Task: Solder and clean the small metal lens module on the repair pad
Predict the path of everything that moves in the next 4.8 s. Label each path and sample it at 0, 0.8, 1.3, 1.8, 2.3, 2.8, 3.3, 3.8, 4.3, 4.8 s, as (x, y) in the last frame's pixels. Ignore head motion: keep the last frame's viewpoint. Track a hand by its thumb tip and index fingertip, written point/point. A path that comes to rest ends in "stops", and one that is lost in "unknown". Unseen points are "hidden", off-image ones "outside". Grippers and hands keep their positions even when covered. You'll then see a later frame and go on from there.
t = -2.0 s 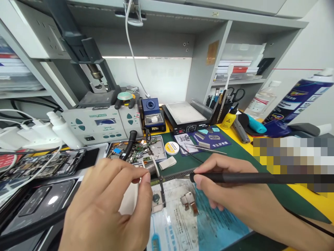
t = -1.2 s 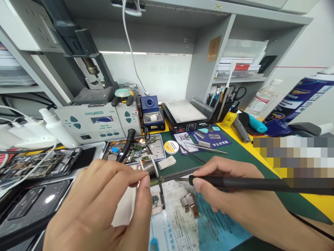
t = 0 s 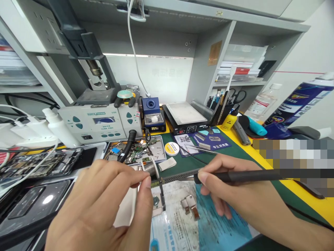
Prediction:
black soldering iron: (245, 176) (244, 185) (240, 190) (241, 196) (243, 194) (245, 178) (244, 196) (243, 194) (244, 197) (250, 173)
right hand: (195, 174)/(206, 185) (197, 182)/(199, 185) (197, 184)/(199, 189) (200, 186)/(200, 193) (199, 185)/(203, 193) (196, 175)/(205, 185) (195, 186)/(198, 192) (196, 186)/(200, 191) (197, 188)/(200, 195) (203, 169)/(219, 181)

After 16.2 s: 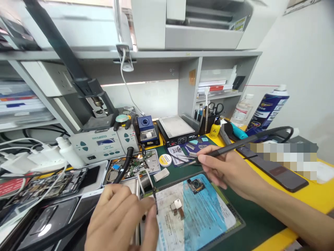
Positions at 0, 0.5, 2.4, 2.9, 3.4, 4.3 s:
black soldering iron: (215, 153) (161, 113) (163, 135) stops
blue spray can with red straw: (267, 112) (267, 112) (267, 112) (269, 113) outside outside
left hand: (144, 198)/(150, 206) (123, 187)/(126, 196) unknown
right hand: (200, 156)/(200, 158) (153, 117)/(154, 117) (238, 136)/(230, 139) (274, 99)/(273, 99) outside outside

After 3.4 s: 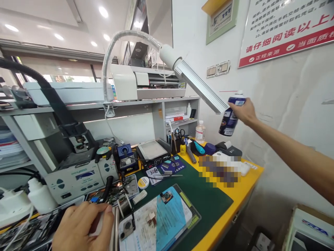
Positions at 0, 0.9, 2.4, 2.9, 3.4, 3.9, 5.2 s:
blue spray can with red straw: (232, 115) (210, 231) (198, 228) stops
left hand: (111, 207)/(109, 213) (110, 209)/(109, 218) (111, 208)/(108, 220) (112, 208)/(109, 219) (112, 208)/(109, 220) (112, 208)/(110, 219) (112, 209)/(109, 221)
right hand: (233, 102)/(234, 100) (213, 250)/(184, 205) outside/(172, 211) outside/(172, 211) outside/(173, 210) outside/(174, 211) outside/(173, 212)

